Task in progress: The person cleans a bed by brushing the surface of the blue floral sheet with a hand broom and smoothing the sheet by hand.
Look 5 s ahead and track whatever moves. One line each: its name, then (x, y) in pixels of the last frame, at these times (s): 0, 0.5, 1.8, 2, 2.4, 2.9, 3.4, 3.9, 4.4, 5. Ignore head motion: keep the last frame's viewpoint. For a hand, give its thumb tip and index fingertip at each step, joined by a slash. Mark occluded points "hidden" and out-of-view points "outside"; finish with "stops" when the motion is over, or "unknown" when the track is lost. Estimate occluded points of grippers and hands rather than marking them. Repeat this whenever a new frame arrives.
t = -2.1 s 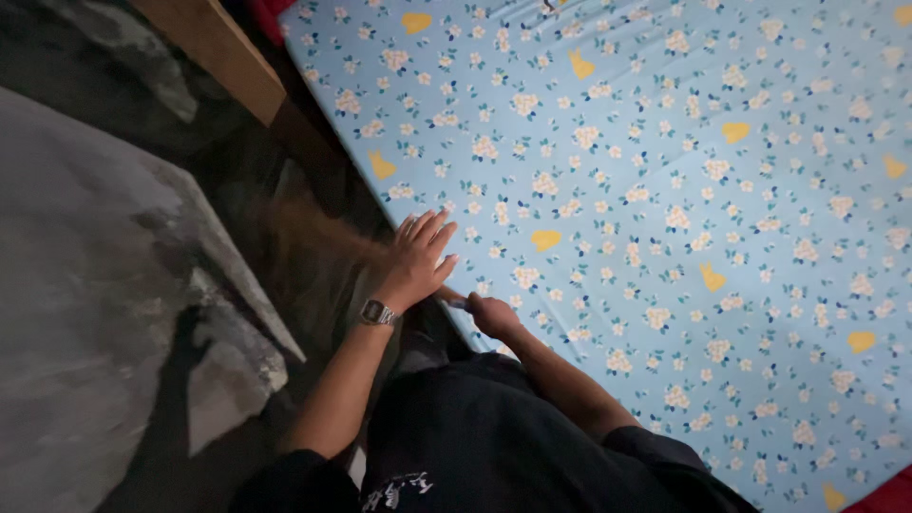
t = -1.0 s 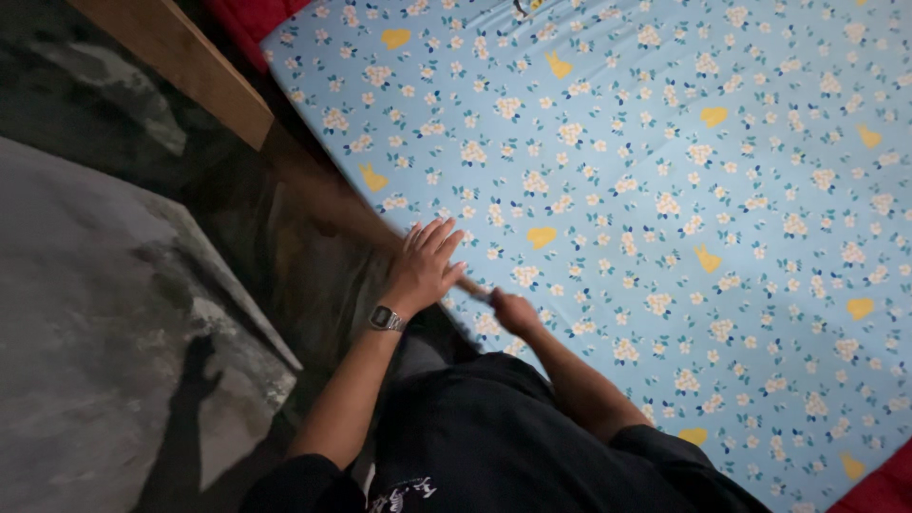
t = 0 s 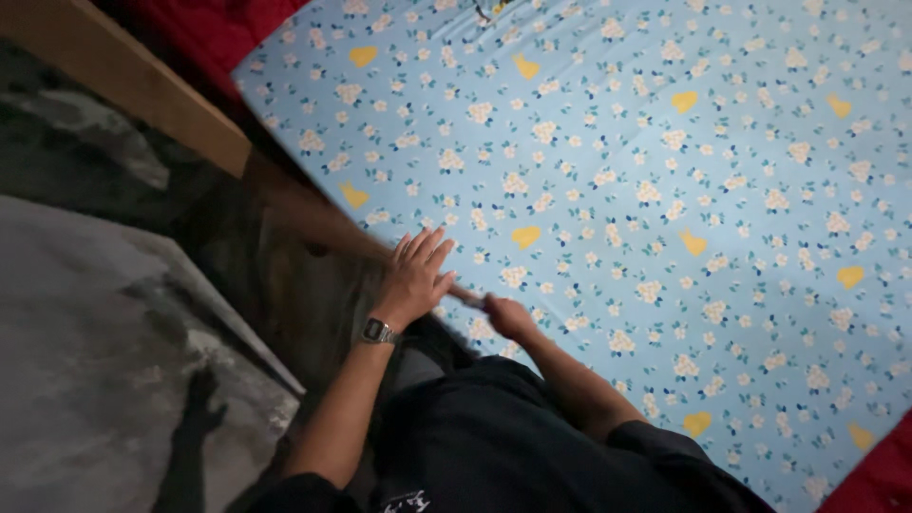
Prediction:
stick hand broom: (373, 249) (648, 218) (530, 250) (537, 276) (546, 270) (736, 262) (449, 309) (694, 246) (441, 302) (724, 299)
left hand: (452, 275)/(450, 242) (447, 290)/(442, 259) (461, 356)/(463, 325) (455, 363)/(454, 331) (491, 368)/(491, 337) (538, 395)/(535, 365) (533, 380)/(528, 348) (523, 367)/(521, 334) (532, 368)/(530, 335) (518, 374)/(514, 342)
right hand: (492, 310)/(490, 305) (568, 265)/(582, 270) (518, 362)/(527, 362) (527, 375)/(537, 376) (544, 376)/(553, 375) (655, 340)/(668, 344) (544, 396)/(545, 388) (625, 324)/(635, 321) (542, 393)/(538, 384) (627, 335)/(636, 333)

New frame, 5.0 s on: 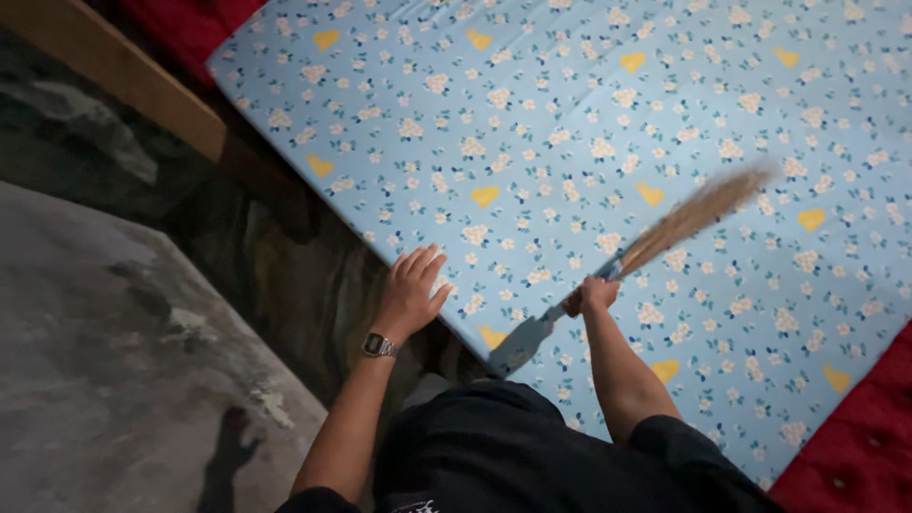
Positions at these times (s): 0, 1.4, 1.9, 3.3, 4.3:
stick hand broom: (670, 232) (441, 240) (626, 195) (549, 236) (577, 246)
left hand: (447, 287)/(442, 257) (465, 272)/(460, 241) (469, 271)/(465, 238) (516, 274)/(529, 235) (517, 305)/(521, 271)
right hand: (582, 278)/(591, 277) (511, 341)/(515, 328) (578, 279)/(587, 277) (531, 322)/(542, 317) (554, 330)/(564, 322)

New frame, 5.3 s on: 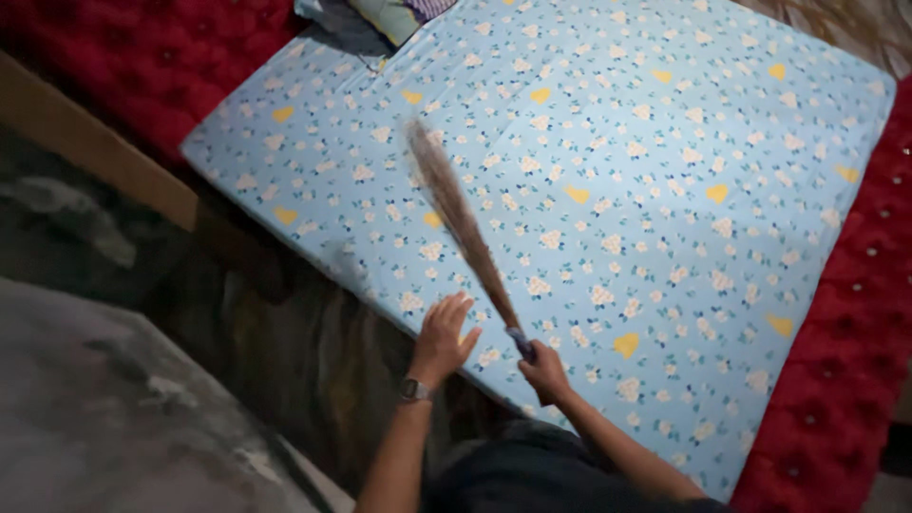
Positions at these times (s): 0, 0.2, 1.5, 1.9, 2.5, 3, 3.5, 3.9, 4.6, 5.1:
stick hand broom: (475, 254) (501, 238) (739, 274) (478, 363) (710, 292) (480, 342) (691, 287) (460, 391) (625, 287) (485, 316)
left hand: (480, 329)/(470, 300) (481, 347)/(473, 318) (589, 385)/(577, 355) (598, 373)/(590, 342) (579, 377)/(573, 346) (587, 377)/(581, 345) (577, 374)/(571, 341) (580, 365)/(576, 332) stops
right hand: (520, 362)/(529, 356) (528, 365)/(538, 360) (666, 342)/(669, 344) (598, 427)/(590, 416) (637, 347)/(650, 351) (601, 401)/(596, 395) (643, 364)/(646, 357) (580, 423)/(576, 416) (610, 367)/(616, 364) (595, 386)/(589, 380)

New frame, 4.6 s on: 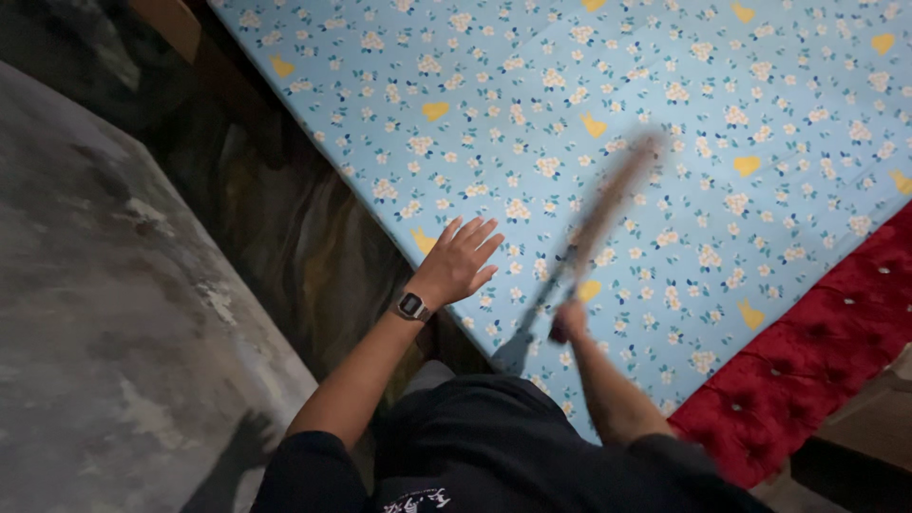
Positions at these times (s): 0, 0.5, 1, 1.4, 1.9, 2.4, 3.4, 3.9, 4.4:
stick hand broom: (598, 228) (449, 218) (613, 227) (399, 269) (664, 204) (403, 265) (414, 278) (708, 235) (438, 289)
left hand: (493, 269)/(500, 235) (497, 270)/(503, 237) (480, 272)/(487, 239) (491, 266)/(498, 233) (479, 266)/(485, 234) (495, 264)/(502, 230) (533, 267)/(545, 233) (549, 292)/(556, 256) (538, 320)/(540, 287)
right hand: (556, 301)/(563, 300) (534, 313)/(531, 308) (565, 285)/(568, 288) (509, 332)/(505, 324) (586, 267)/(593, 268) (508, 327)/(505, 319) (519, 345)/(515, 333) (629, 305)/(636, 303) (547, 378)/(544, 368)

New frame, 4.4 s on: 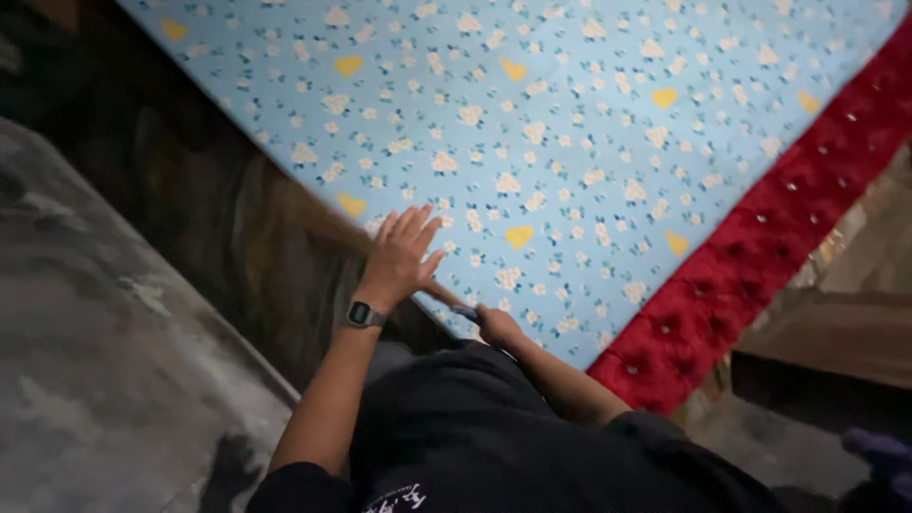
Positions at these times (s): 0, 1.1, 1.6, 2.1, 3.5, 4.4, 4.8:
stick hand broom: (368, 248) (525, 246) (546, 257) (602, 275) (555, 297) (491, 294) (406, 297)
left hand: (440, 253)/(438, 220) (407, 374)/(404, 341) (453, 392)/(455, 361) (543, 432)/(542, 402) (569, 418)/(568, 386) (503, 390)/(501, 357) (473, 374)/(472, 343)
right hand: (485, 323)/(482, 314) (495, 373)/(509, 366) (520, 390)/(536, 383) (588, 398)/(598, 395) (575, 387)/(573, 387) (527, 399)/(530, 385) (502, 402)/(505, 390)

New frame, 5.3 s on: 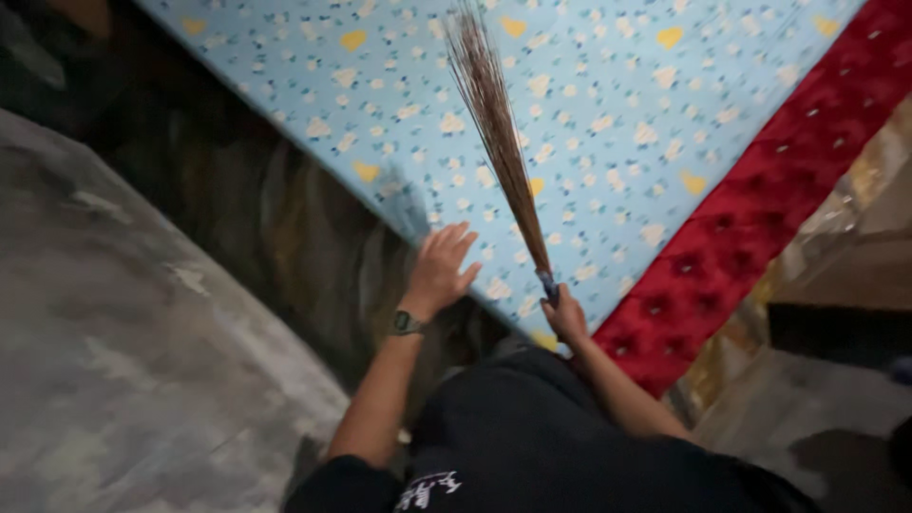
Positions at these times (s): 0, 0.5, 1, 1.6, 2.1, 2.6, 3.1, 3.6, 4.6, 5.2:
stick hand broom: (512, 171) (690, 153) (411, 241) (628, 166) (431, 207) (634, 180) (427, 215) (648, 170) (632, 171) (360, 208)
left hand: (479, 265)/(475, 233) (510, 225)/(506, 191) (508, 212)/(507, 178) (492, 209)/(493, 174) (510, 211)/(514, 173) (508, 212)/(511, 173) (515, 206)/(520, 167) (510, 203)/(510, 167) (487, 216)/(486, 182) (430, 181)/(428, 150)
right hand: (540, 301)/(555, 296) (612, 225)/(624, 227) (528, 292)/(526, 287) (561, 245)/(571, 236) (532, 276)/(530, 268) (566, 249)/(572, 248) (533, 278)/(530, 269) (580, 231)/(586, 230) (561, 238)/(572, 242) (476, 271)/(474, 264)

